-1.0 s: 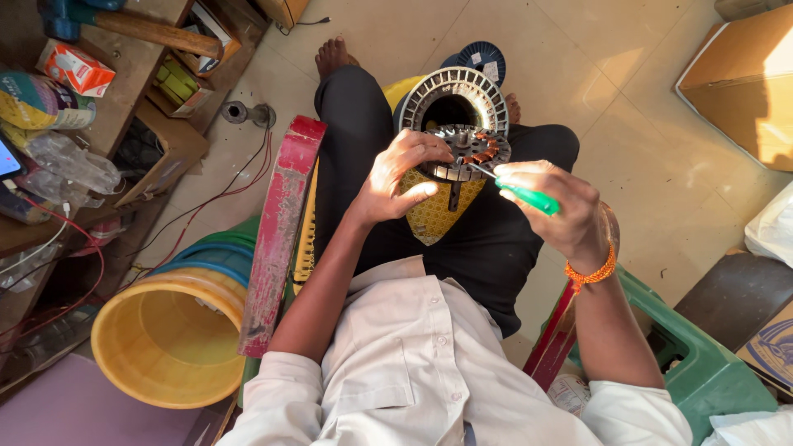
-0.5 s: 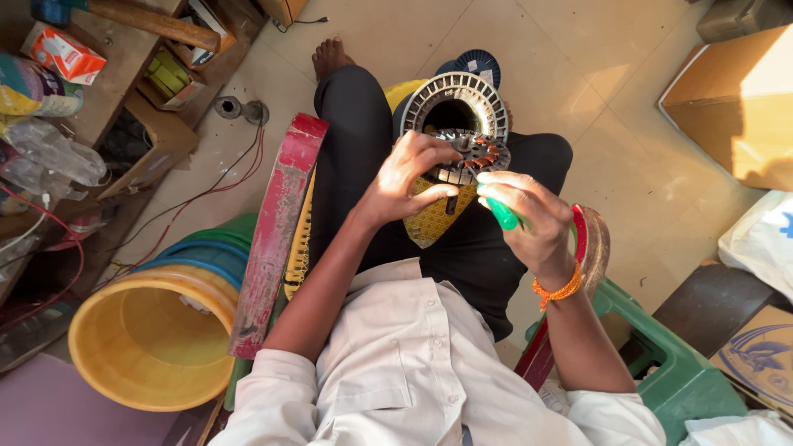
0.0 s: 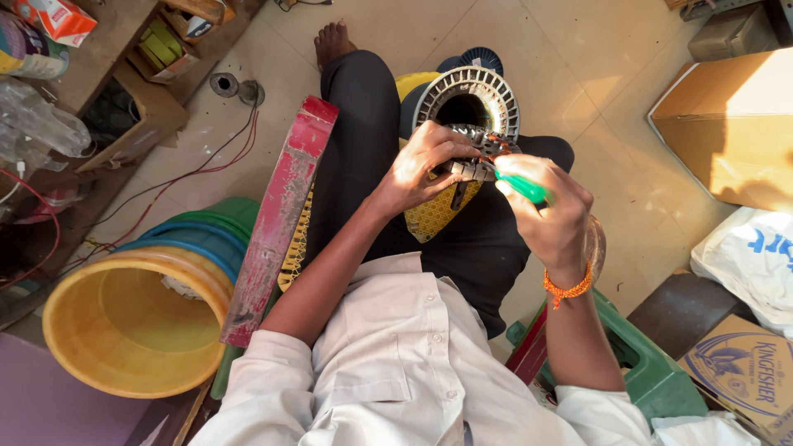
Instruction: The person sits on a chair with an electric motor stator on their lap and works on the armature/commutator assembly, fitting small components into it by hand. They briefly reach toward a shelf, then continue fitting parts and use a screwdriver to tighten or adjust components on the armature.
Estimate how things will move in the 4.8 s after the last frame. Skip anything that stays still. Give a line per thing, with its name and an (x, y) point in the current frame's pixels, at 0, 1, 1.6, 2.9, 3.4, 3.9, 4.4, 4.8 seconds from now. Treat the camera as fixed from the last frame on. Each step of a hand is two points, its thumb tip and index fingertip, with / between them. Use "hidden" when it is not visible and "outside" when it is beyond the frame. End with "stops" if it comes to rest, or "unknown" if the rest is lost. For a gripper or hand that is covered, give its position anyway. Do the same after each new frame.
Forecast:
green-handled screwdriver: (514, 183) (529, 197) (536, 176) (526, 194) (526, 180) (542, 196) (523, 196) (543, 168)
right hand: (505, 180)/(512, 166) (519, 191)/(528, 182) (519, 175)/(528, 169) (507, 184)/(514, 177) (512, 173)/(519, 162) (527, 192)/(541, 183) (510, 187)/(521, 178) (533, 166)/(545, 154)

